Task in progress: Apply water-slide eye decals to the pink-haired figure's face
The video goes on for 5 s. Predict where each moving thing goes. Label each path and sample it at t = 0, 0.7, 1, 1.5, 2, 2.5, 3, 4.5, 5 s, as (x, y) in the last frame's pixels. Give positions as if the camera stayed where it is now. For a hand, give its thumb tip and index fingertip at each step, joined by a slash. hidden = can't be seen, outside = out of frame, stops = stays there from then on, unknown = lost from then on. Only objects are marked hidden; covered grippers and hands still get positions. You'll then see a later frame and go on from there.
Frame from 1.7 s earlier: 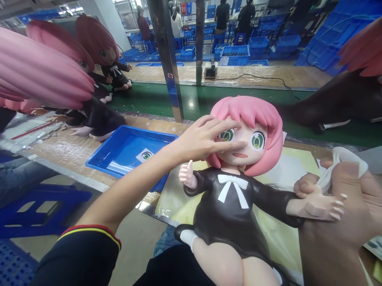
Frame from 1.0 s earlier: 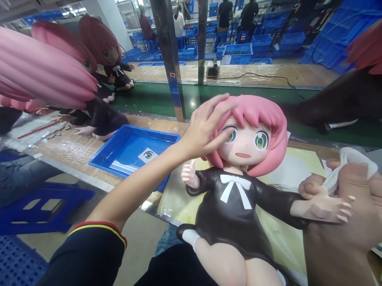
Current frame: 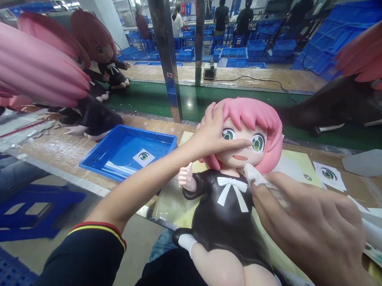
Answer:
pink-haired figure in black dress: (233, 193) (231, 192) (232, 193) (235, 191) (239, 191) (232, 190) (234, 191) (241, 187) (236, 190)
white wiping cloth: (329, 186) (311, 208) (310, 206) (316, 207) (328, 211) (313, 207) (321, 214) hidden (356, 237)
left hand: (250, 146)/(229, 102) (251, 144)/(232, 103) (253, 145)/(232, 103) (257, 145)/(240, 102) (262, 146)/(243, 101) (253, 145)/(233, 102) (258, 144)/(237, 100) (251, 120)/(243, 91) (239, 121)/(228, 102)

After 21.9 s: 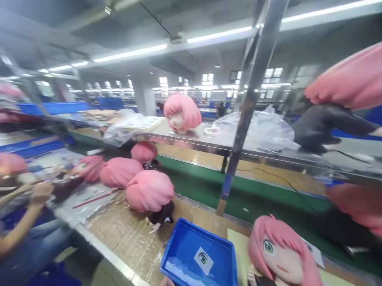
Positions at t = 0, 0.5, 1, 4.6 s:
clear plastic bag of decal sheets: (133, 125) (133, 125) (129, 129) (144, 131)

